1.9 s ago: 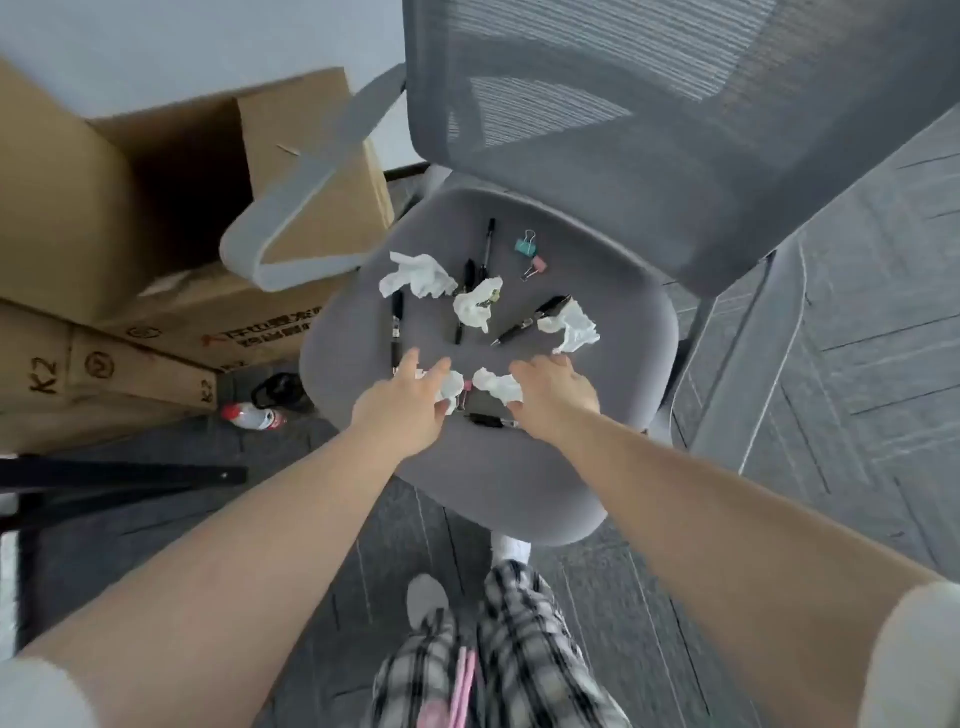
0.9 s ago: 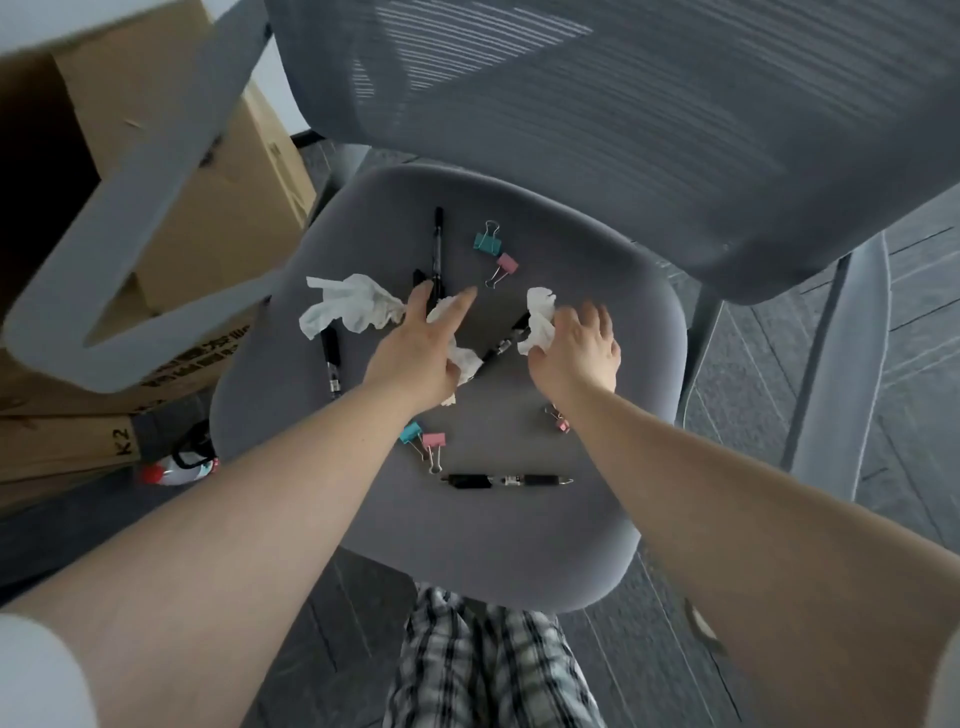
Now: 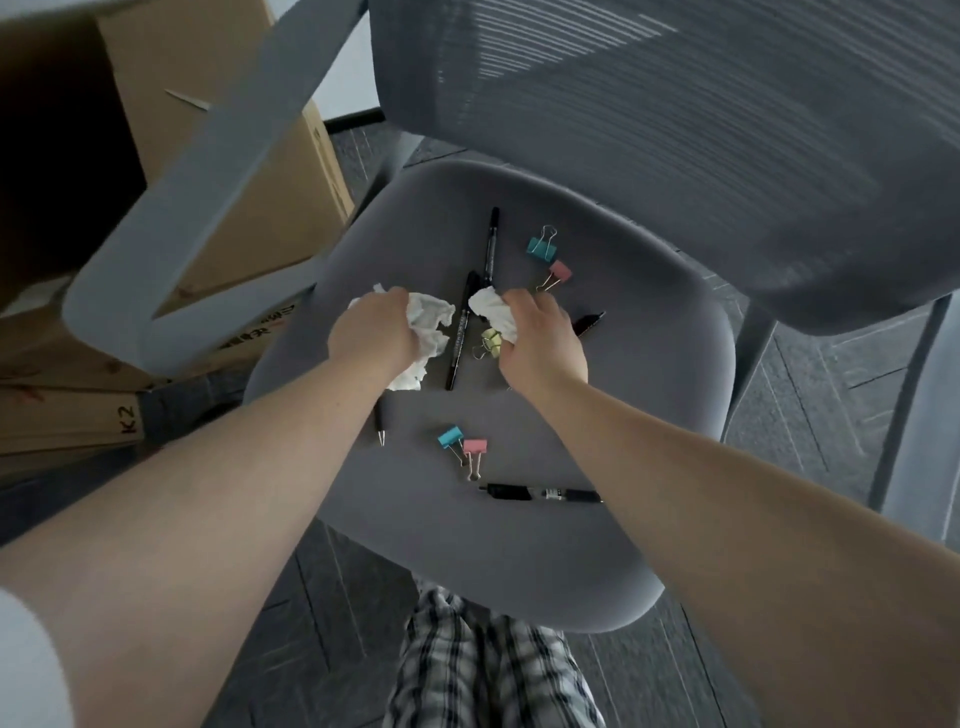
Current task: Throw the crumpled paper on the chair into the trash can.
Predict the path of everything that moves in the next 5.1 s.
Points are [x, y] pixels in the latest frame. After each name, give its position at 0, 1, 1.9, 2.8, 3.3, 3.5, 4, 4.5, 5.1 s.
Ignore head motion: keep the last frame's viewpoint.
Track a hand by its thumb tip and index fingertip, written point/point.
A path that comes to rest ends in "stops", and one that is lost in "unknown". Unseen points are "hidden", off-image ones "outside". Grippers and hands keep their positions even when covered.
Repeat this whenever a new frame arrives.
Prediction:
large crumpled white paper: [422, 330] [246, 607] outside outside outside outside outside outside outside
crumpled white paper: [494, 311] [298, 526] outside outside outside outside outside hidden hidden
left hand: [408, 331]/[397, 309] [184, 682]/[176, 623] outside outside outside outside outside outside outside
right hand: [516, 339]/[508, 298] [338, 524]/[304, 494] outside outside outside outside outside outside outside

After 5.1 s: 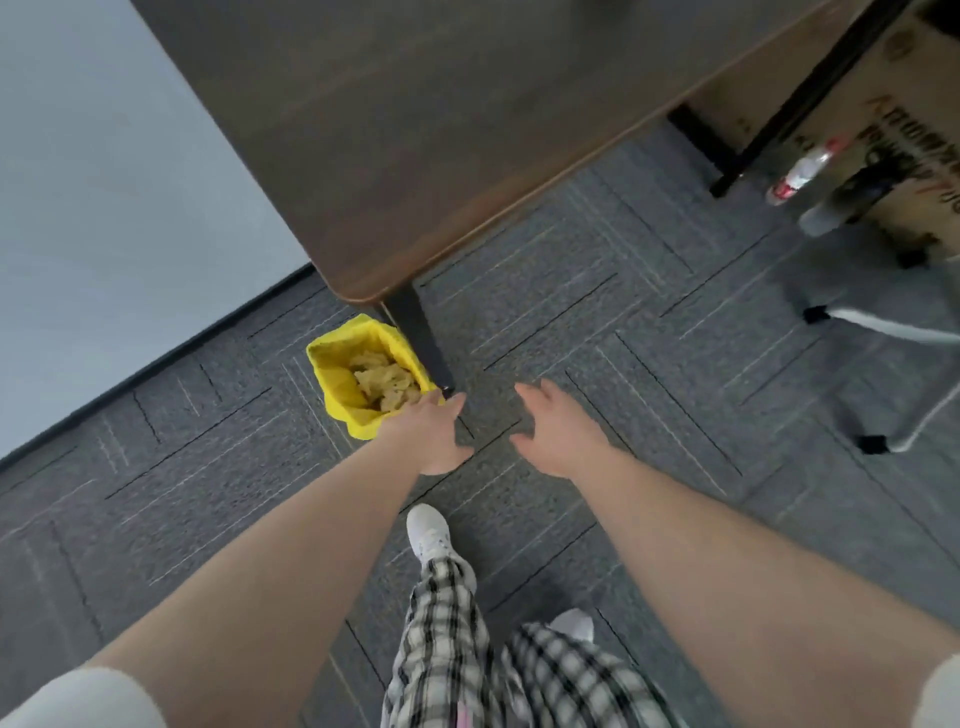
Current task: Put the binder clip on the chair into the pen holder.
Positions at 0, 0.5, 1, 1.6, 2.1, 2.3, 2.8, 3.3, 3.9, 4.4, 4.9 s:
left hand: [475, 444]/[462, 389] [866, 475]/[863, 393] outside outside outside outside outside outside outside outside outside
right hand: [509, 431]/[519, 378] [917, 483]/[942, 424] outside outside outside outside outside outside outside outside outside

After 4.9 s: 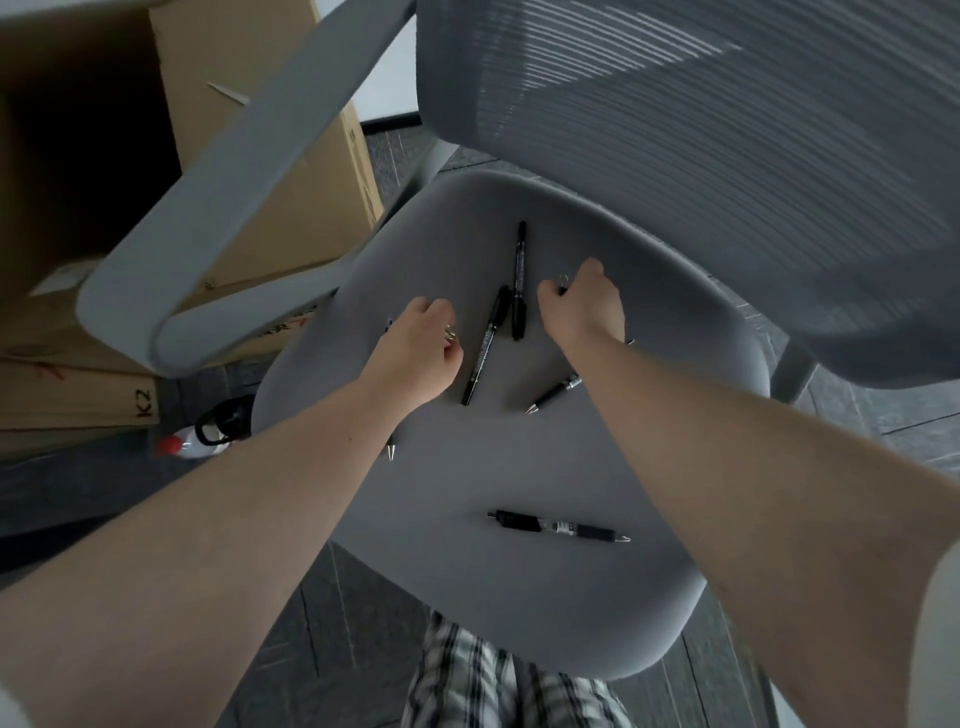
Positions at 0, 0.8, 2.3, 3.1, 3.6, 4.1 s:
left hand: [444, 337]/[444, 324] outside unknown
right hand: [558, 283]/[573, 287] [165, 712]/outside unknown

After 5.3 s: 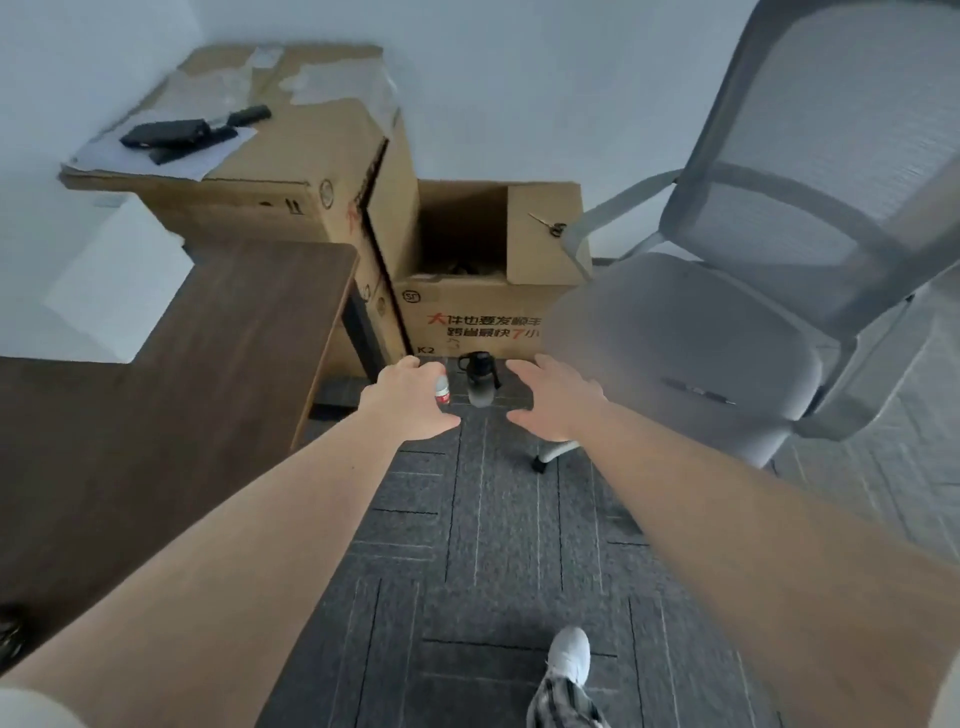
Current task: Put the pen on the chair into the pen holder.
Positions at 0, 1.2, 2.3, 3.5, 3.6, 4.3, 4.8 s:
black pen: hidden [634, 299] [670, 293] [648, 275] [650, 271] [651, 185] [516, 202]
black pen: [701, 392] [694, 356] [736, 319] [687, 269] [693, 268] [704, 162] [591, 152]
black capped pen: hidden [679, 300] [686, 294] [660, 262] [661, 257] [668, 161] [532, 176]
black capped pen: hidden [690, 292] [690, 292] [684, 286] [691, 285] [684, 182] [561, 183]
left hand: [460, 420]/[441, 371] [639, 331]/[632, 323] [674, 316]/[657, 304] [641, 283]/[636, 287] [643, 281]/[641, 284] [652, 195]/[646, 202] [521, 214]/[520, 224]
right hand: [509, 409]/[511, 356] [708, 382]/[696, 370] [722, 338]/[712, 328] [684, 299]/[686, 297] [692, 299]/[693, 296] [684, 207]/[696, 207] [558, 211]/[570, 210]

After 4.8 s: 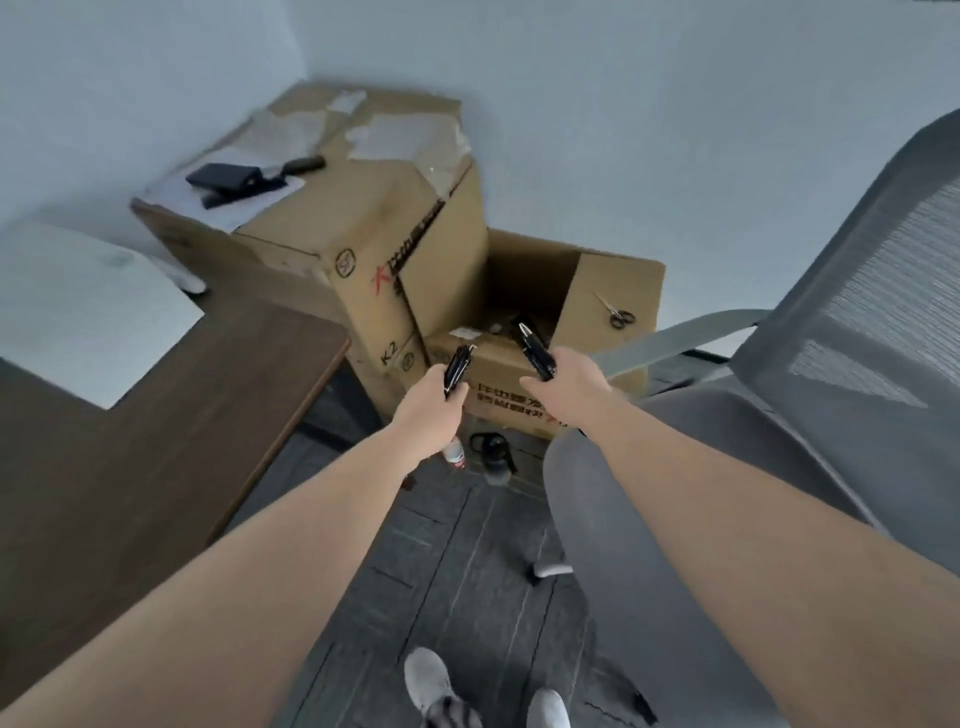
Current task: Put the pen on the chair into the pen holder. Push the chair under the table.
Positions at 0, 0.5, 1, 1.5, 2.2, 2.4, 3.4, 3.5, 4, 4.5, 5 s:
black pen: [458, 368] outside outside outside outside outside hidden hidden hidden hidden hidden
black pen: [535, 351] [113, 476] outside outside outside outside hidden hidden hidden hidden hidden
black capped pen: [454, 365] outside outside outside outside outside hidden hidden hidden hidden hidden
black capped pen: [528, 348] [78, 483] outside outside outside outside hidden hidden hidden hidden hidden
left hand: [464, 381]/[460, 392] [19, 556]/[34, 572] outside outside outside outside outside outside outside [429, 528]/[407, 471] [778, 549]/[748, 481]
right hand: [522, 377]/[539, 377] [116, 505]/[138, 504] outside outside outside outside outside outside [95, 602]/[147, 518] [519, 547]/[557, 483] [895, 625]/outside

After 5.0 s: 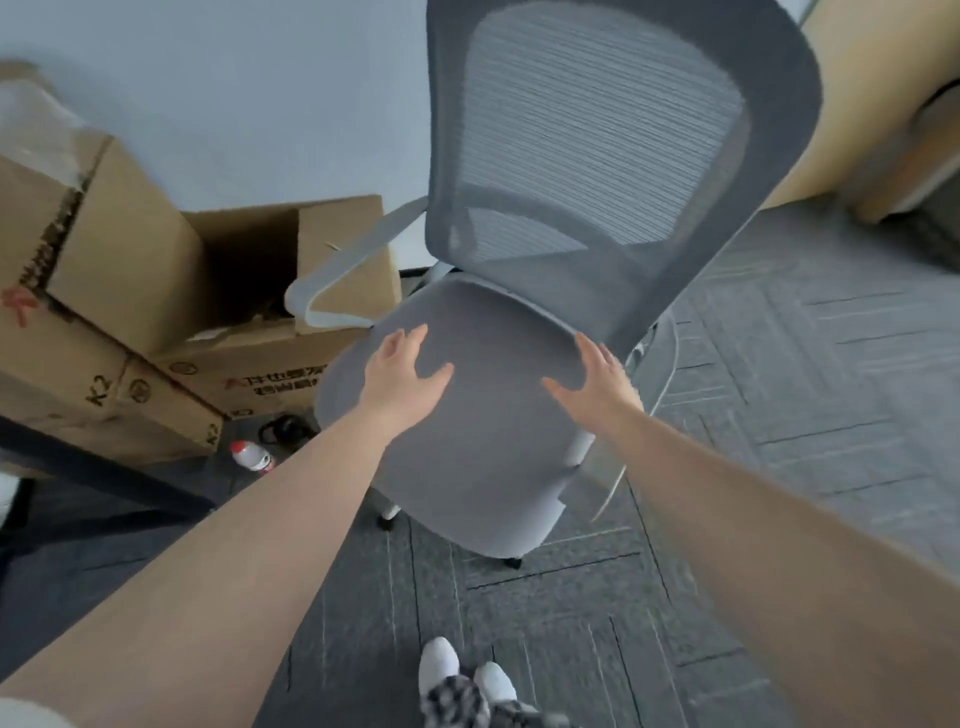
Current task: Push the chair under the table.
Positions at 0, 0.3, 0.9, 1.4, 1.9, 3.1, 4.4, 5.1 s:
gray office chair: [468, 408] [468, 408] [474, 391] [472, 394] [459, 420] [388, 596] outside outside
left hand: [448, 358]/[422, 321] [586, 364]/[560, 316] [660, 423]/[633, 379] [645, 438]/[624, 393] [594, 525]/[581, 472] outside outside outside
right hand: [545, 375]/[581, 328] [645, 370]/[676, 346] [661, 348]/[680, 309] [659, 363]/[681, 317] [647, 456]/[683, 402] outside/[631, 709] outside outside

